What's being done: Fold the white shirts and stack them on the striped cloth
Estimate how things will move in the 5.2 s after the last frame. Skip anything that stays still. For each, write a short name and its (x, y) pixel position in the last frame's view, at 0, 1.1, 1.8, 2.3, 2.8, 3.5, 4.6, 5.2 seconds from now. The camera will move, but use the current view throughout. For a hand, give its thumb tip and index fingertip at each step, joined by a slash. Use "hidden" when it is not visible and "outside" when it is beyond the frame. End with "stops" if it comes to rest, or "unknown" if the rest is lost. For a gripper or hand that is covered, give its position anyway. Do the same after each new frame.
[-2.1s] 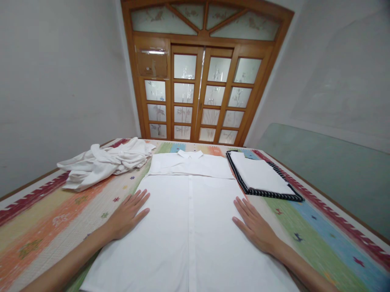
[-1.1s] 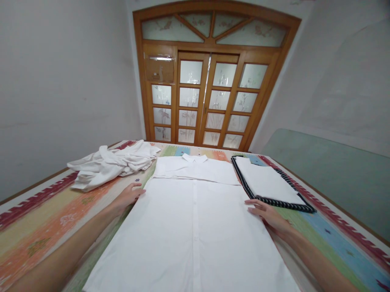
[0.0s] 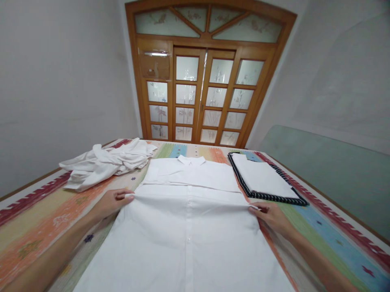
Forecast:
white collared shirt: (190, 219) (191, 219) (191, 221) (191, 219) (190, 218) (192, 210) (191, 216) (191, 211)
left hand: (136, 198)/(134, 197) (140, 189)/(137, 192) (137, 192)/(128, 199) (135, 201)/(122, 207) (129, 191)/(120, 188) (137, 193)/(131, 185) (135, 200)/(135, 188) (140, 186)/(137, 179)
right hand: (249, 208)/(248, 211) (245, 196)/(246, 201) (247, 198)/(249, 198) (248, 209)/(251, 206) (258, 207)/(252, 199) (249, 208)/(247, 193) (249, 211)/(244, 198) (246, 196)/(244, 191)

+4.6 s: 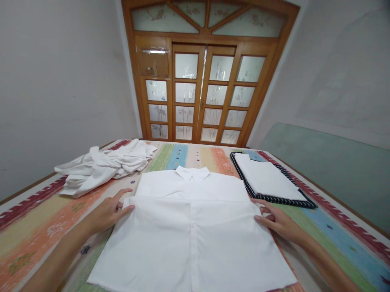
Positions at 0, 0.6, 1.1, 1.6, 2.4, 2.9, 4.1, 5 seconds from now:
white collared shirt: (194, 223) (194, 218) (194, 210) (193, 208) (193, 203) (192, 205) (193, 205) (193, 209)
left hand: (134, 207)/(134, 193) (139, 192)/(136, 183) (134, 191)/(131, 180) (132, 198)/(136, 183) (140, 187)/(137, 184) (133, 212)/(126, 214) (128, 216)/(118, 218) (125, 225)/(116, 224)
right hand: (256, 217)/(249, 202) (252, 200)/(250, 194) (258, 202)/(255, 197) (258, 209)/(256, 206) (241, 191)/(243, 182) (257, 219)/(257, 211) (266, 227)/(272, 236) (267, 238)/(278, 251)

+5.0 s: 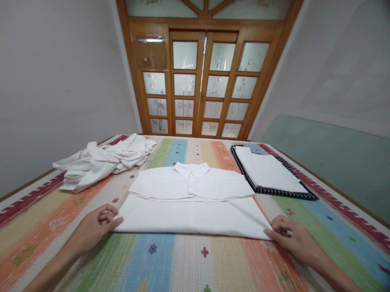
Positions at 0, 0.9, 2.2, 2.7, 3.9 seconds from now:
left hand: (124, 218)/(115, 216) (159, 215)/(162, 208) (146, 199)/(146, 187) (137, 201)/(134, 194) (134, 197)/(131, 199)
right hand: (264, 229)/(275, 240) (228, 221)/(221, 210) (240, 203)/(238, 191) (252, 210)/(251, 200) (255, 216)/(257, 218)

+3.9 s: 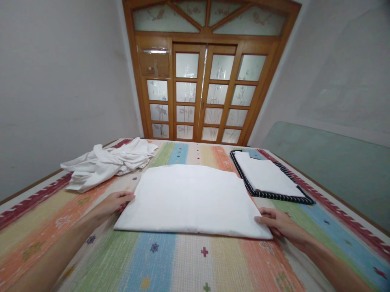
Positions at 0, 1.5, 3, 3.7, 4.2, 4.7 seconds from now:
right hand: (253, 217)/(256, 221) (265, 229)/(258, 219) (188, 213)/(190, 195) (230, 220)/(234, 200) (218, 215)/(226, 197) (202, 233)/(201, 202)

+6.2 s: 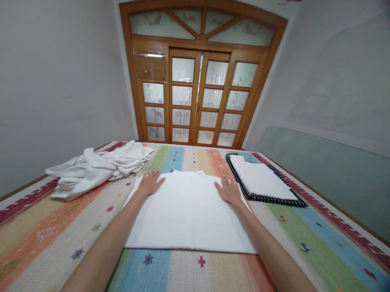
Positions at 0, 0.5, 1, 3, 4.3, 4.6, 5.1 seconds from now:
white collared shirt: (188, 210) (188, 210) (188, 210) (188, 217) (190, 218) (192, 217) (194, 220)
left hand: (164, 179)/(160, 173) (170, 184)/(163, 176) (198, 210)/(193, 193) (159, 183)/(154, 176) (162, 189)/(162, 183) (162, 185)/(160, 185) (154, 173)/(149, 179)
right hand: (215, 183)/(222, 178) (215, 182)/(226, 178) (200, 180)/(205, 171) (216, 183)/(222, 176) (216, 187)/(216, 179) (219, 185)/(219, 180) (237, 178)/(239, 178)

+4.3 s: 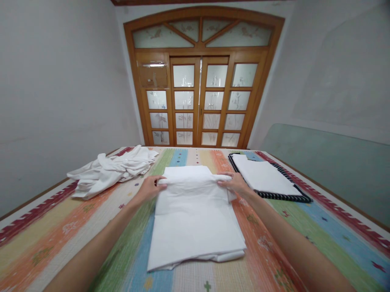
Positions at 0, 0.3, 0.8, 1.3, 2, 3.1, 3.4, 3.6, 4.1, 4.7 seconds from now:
white collared shirt: (194, 213) (195, 211) (195, 209) (197, 211) (196, 211) (197, 206) (198, 203) (198, 203) (198, 207) (197, 209)
left hand: (167, 187)/(167, 182) (167, 184)/(166, 183) (158, 170)/(155, 176) (175, 178)/(168, 183) (167, 183)/(172, 182) (171, 235)/(188, 224) (175, 222)/(182, 221) (179, 228)/(184, 223) (184, 231)/(197, 221) (166, 241)/(186, 229)
right hand: (217, 184)/(218, 177) (220, 182)/(221, 177) (235, 173)/(238, 174) (217, 183)/(222, 182) (194, 247)/(184, 213) (224, 244)/(209, 224) (209, 234)/(202, 215) (210, 227)/(204, 224) (216, 236)/(198, 224) (242, 230)/(218, 219)

